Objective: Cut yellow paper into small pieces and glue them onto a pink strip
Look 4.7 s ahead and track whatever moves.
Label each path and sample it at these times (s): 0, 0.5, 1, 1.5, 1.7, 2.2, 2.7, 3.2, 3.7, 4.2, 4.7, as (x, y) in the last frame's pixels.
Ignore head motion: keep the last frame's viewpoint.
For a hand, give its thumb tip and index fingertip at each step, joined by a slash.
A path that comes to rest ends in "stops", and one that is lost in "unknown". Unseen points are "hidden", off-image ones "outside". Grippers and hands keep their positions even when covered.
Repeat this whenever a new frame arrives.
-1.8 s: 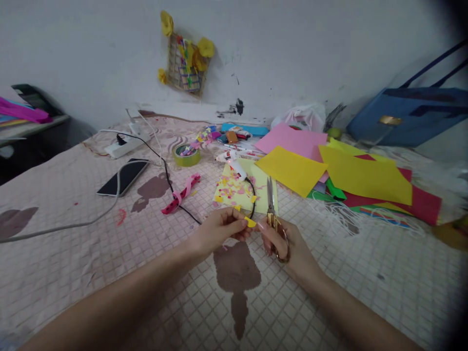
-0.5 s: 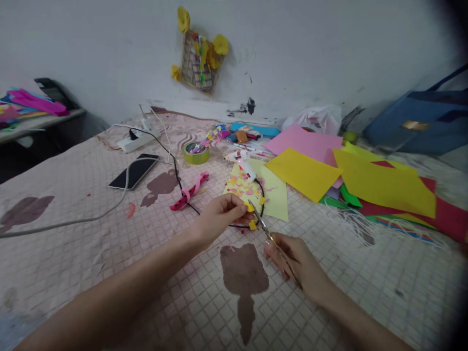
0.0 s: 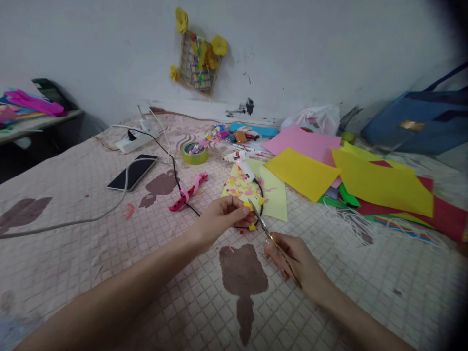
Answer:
right hand: (264, 239)/(275, 260) (262, 241)/(275, 262) (260, 243)/(274, 264) (259, 246)/(274, 264) (258, 246)/(275, 264) (261, 243)/(274, 265) (261, 243)/(271, 263) (259, 244)/(267, 264) (259, 246)/(264, 264) (260, 245)/(269, 267) (260, 245)/(271, 267)

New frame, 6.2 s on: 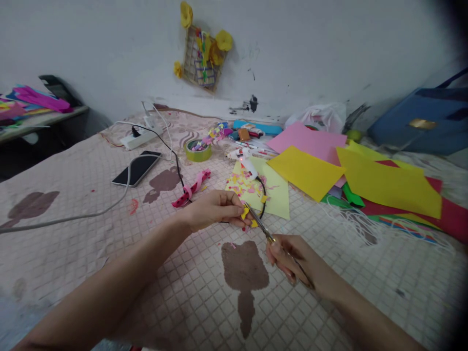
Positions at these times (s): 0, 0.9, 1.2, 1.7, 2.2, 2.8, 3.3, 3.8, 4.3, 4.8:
gold-handled scissors: (271, 239) (272, 241) (273, 241) (271, 235) (271, 235) (272, 235) (276, 226) (284, 222) (284, 221) (290, 219)
small yellow paper piece: (245, 212) (244, 215) (244, 215) (251, 209) (252, 208) (252, 209) (256, 215) (263, 226) stops
left hand: (248, 213)/(242, 212) (247, 215)/(241, 214) (247, 215)/(240, 214) (255, 209)/(249, 213) (255, 209)/(250, 212) (255, 209)/(250, 212) (260, 215)/(253, 218) (265, 228)/(259, 230) stops
right hand: (266, 245)/(274, 266) (265, 247)/(279, 267) (265, 246)/(279, 267) (266, 238)/(271, 261) (266, 239)/(277, 262) (265, 239)/(277, 261) (272, 230)/(272, 252) (267, 234)/(265, 238) (269, 233)/(268, 240) (274, 226)/(272, 234)

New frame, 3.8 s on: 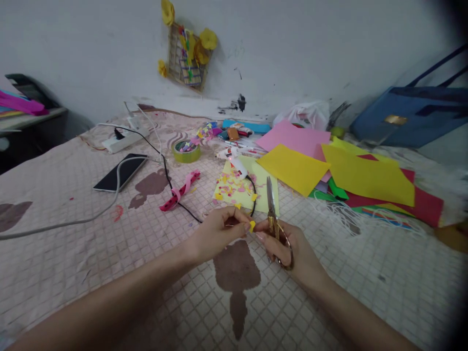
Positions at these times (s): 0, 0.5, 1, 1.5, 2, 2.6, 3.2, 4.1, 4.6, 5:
gold-handled scissors: (273, 219) (272, 219) (279, 216) (262, 230) (259, 232) (258, 231) (259, 231) stops
small yellow paper piece: (252, 225) (254, 226) (254, 227) (244, 208) (243, 204) (243, 205) (242, 204) (239, 206) stops
left hand: (254, 227)/(249, 230) (257, 230)/(251, 231) (255, 229)/(248, 232) (245, 208)/(240, 212) (242, 206)/(239, 210) (242, 206)/(238, 211) (243, 206)/(238, 211) (240, 207)/(233, 209) stops
right hand: (256, 233)/(255, 237) (259, 231)/(259, 239) (264, 224)/(261, 233) (257, 235)/(256, 254) (253, 237)/(259, 257) (252, 238)/(260, 257) (251, 239)/(259, 257) (257, 239)/(263, 260) (256, 237)/(268, 260) (256, 240)/(267, 261)

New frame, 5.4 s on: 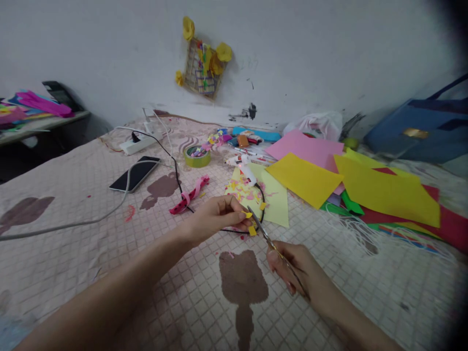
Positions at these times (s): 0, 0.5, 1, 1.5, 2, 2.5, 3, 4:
gold-handled scissors: (270, 244) (278, 227) (279, 228) (281, 226) (284, 226) (279, 228) stops
small yellow paper piece: (249, 214) (226, 202) (226, 202) hidden hidden hidden hidden hidden
small yellow paper strip: hidden (245, 218) (245, 218) (245, 218) (246, 216) (261, 238) stops
left hand: (249, 216)/(243, 219) (223, 200)/(223, 203) (220, 196)/(223, 196) (242, 220)/(244, 217) (241, 214)/(242, 218) (261, 233)/(258, 239) (264, 244)/(257, 246) (266, 235)/(259, 241)
right hand: (265, 250)/(275, 274) (274, 230)/(276, 255) (275, 229)/(276, 253) (278, 226)/(276, 249) (276, 228)/(273, 245) (265, 241)/(266, 247) (266, 239)/(267, 248) (266, 243)/(268, 252)

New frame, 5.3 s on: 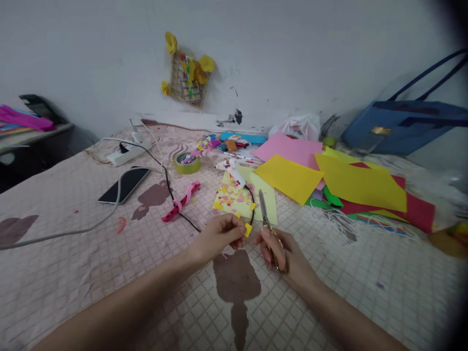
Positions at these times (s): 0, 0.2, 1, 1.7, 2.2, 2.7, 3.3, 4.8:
gold-handled scissors: (267, 226) (262, 238) (257, 242) stops
small yellow paper strip: (248, 230) (243, 223) (241, 216) stops
left hand: (251, 228)/(244, 233) (246, 220)/(241, 225) (242, 215)/(238, 220) stops
right hand: (261, 228)/(257, 246) (255, 239)/(253, 257) (250, 247)/(260, 267) (252, 246)/(257, 266) (252, 246)/(257, 266) (252, 245)/(260, 267) (251, 246)/(260, 267) (254, 246)/(255, 267)

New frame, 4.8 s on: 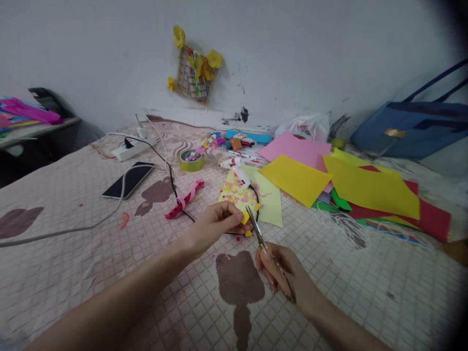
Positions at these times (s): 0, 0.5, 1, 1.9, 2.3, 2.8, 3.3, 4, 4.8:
gold-handled scissors: (263, 245) (265, 240) (261, 243) (263, 242) (277, 230) (272, 230) (276, 230) (276, 229) (261, 245)
small yellow paper strip: (245, 217) (249, 222) (246, 216) (247, 217) (255, 231) (258, 242) (257, 241) (252, 233) (245, 217)
left hand: (247, 216)/(241, 220) (248, 217)/(245, 224) (248, 217)/(243, 221) (247, 218)/(243, 221) (258, 233)/(250, 235) (257, 242)/(267, 237) (262, 247)/(257, 243) (257, 234)/(249, 238) (246, 215)/(242, 220)
right hand: (259, 249)/(259, 270) (259, 244)/(257, 265) (256, 248)/(258, 269) (257, 245)/(261, 268) (258, 242)/(258, 247) (261, 248)/(274, 264) (260, 242)/(261, 250) (264, 236)/(264, 253) (254, 249)/(260, 270)

